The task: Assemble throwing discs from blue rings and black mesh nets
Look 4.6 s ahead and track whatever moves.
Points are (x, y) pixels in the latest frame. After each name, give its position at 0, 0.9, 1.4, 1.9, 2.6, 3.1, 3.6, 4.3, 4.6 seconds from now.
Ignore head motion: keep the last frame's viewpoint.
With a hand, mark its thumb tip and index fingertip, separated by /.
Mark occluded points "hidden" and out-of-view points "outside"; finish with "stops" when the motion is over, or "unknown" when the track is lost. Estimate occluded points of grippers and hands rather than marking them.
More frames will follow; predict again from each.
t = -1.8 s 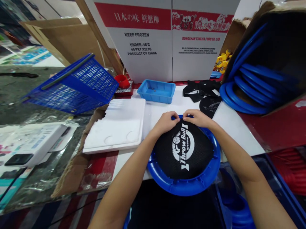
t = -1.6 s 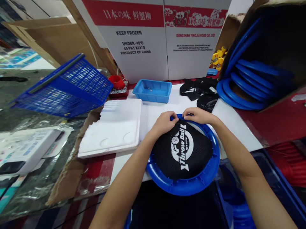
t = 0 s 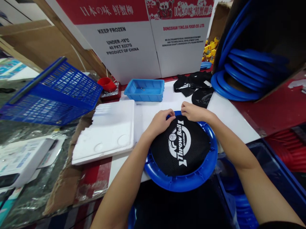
left hand: (175, 117)/(175, 118) (163, 127)/(161, 128) (161, 124)/(160, 125) (157, 123)/(158, 123) (157, 124)/(158, 123) (157, 123)/(158, 122) (158, 121)/(159, 121) (165, 116)/(167, 117) (164, 116)/(166, 115)
right hand: (183, 113)/(184, 118) (178, 118)/(178, 119) (181, 117)/(181, 117) (179, 112)/(181, 115) (179, 112)/(180, 116) (179, 112)/(181, 116) (182, 113)/(183, 116) (176, 113)/(177, 115) (175, 112)/(177, 114)

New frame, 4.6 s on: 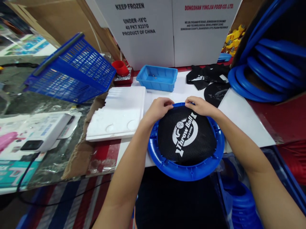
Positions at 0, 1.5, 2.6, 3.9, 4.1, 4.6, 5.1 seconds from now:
blue plastic ring: (186, 142) (187, 141) (187, 143) (187, 143) (187, 136) (191, 136) (191, 135)
black mesh net with Throw Ball logo: (186, 135) (186, 134) (186, 136) (186, 136) (186, 129) (189, 130) (190, 131)
left hand: (173, 107)/(175, 106) (175, 106)/(176, 106) (178, 107)/(180, 106) (177, 109)/(181, 111) (171, 107)/(177, 105) (173, 108)/(173, 110) (172, 108)/(174, 108)
right hand: (185, 105)/(186, 107) (189, 105)/(189, 107) (182, 106)/(182, 107) (190, 108)/(187, 108) (193, 103)/(190, 103) (199, 110)/(202, 108) (193, 115)/(198, 113)

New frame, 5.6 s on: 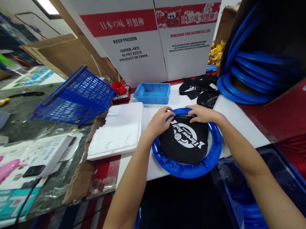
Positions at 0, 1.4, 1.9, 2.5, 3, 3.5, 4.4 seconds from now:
blue plastic ring: (187, 143) (191, 146) (190, 145) (190, 146) (190, 147) (189, 146) (194, 169)
black mesh net with Throw Ball logo: (184, 139) (189, 139) (189, 140) (189, 140) (188, 140) (188, 140) (191, 161)
left hand: (172, 118)/(175, 116) (171, 119)/(171, 117) (170, 120)/(172, 118) (171, 117)/(173, 115) (174, 116)/(175, 118) (174, 116)/(173, 112) (185, 121)/(184, 123)
right hand: (189, 123)/(191, 121) (192, 112)/(193, 114) (192, 112)/(191, 113) (190, 111)/(190, 113) (185, 113)/(186, 114) (185, 113)/(185, 114) (186, 121)/(184, 122)

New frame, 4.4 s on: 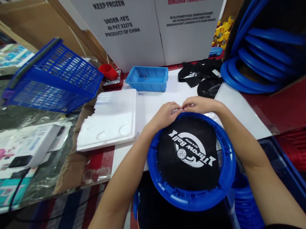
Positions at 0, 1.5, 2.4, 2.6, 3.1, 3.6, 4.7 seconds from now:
blue plastic ring: (191, 160) (190, 157) (189, 131) (185, 129) (182, 134) (184, 130) (188, 130)
black mesh net with Throw Ball logo: (188, 153) (189, 149) (187, 128) (183, 127) (182, 132) (184, 126) (188, 126)
left hand: (183, 111)/(182, 113) (185, 117)/(186, 113) (168, 109)/(169, 107) (161, 108)/(162, 105) (175, 117)/(171, 114) (166, 108)/(166, 108) (167, 107)/(164, 102)
right hand: (184, 111)/(182, 112) (189, 112)/(187, 112) (191, 115)/(193, 111) (195, 116)/(199, 112) (191, 114)/(195, 110) (193, 103)/(194, 102) (196, 99)/(200, 100)

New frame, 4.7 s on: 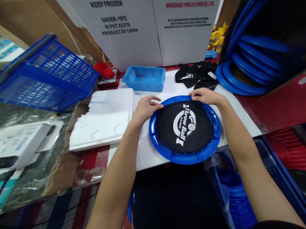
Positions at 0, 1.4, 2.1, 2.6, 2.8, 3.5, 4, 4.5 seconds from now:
left hand: (164, 107)/(161, 102) (163, 107)/(165, 106) (162, 109)/(165, 109) (173, 112)/(174, 110) (176, 119)/(175, 111) (169, 105)/(171, 105) (169, 104)/(171, 100) (169, 104)/(168, 95)
right hand: (192, 100)/(196, 101) (192, 100)/(194, 101) (193, 103)/(194, 105) (187, 102)/(185, 103) (185, 111)/(180, 109) (186, 105)/(188, 104) (187, 101)/(189, 101) (188, 99)/(187, 102)

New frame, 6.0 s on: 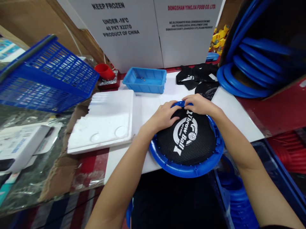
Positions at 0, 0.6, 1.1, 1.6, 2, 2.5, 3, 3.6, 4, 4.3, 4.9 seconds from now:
blue plastic ring: (187, 139) (186, 144) (186, 143) (186, 143) (186, 143) (185, 143) (185, 143) (181, 131) (182, 140) (181, 139) (185, 141)
black mesh net with Throw Ball logo: (186, 134) (185, 138) (185, 137) (185, 137) (185, 137) (184, 138) (184, 137) (179, 127) (182, 134) (181, 134) (185, 136)
left hand: (177, 118)/(182, 110) (179, 117)/(177, 114) (172, 107)/(175, 108) (174, 107)/(174, 103) (174, 107)/(174, 104) (173, 108)/(175, 107) (176, 113)/(181, 111) (159, 109)/(166, 107) (171, 110)/(172, 109) (173, 110)/(175, 108) (172, 116)/(169, 111)
right hand: (185, 107)/(184, 110) (182, 110)/(182, 111) (180, 107)/(182, 107) (181, 107)/(183, 108) (182, 107)/(183, 108) (182, 107)/(181, 108) (186, 111)/(184, 111) (192, 104)/(191, 104) (191, 119)/(189, 116) (188, 113)/(188, 112) (189, 110)/(188, 110)

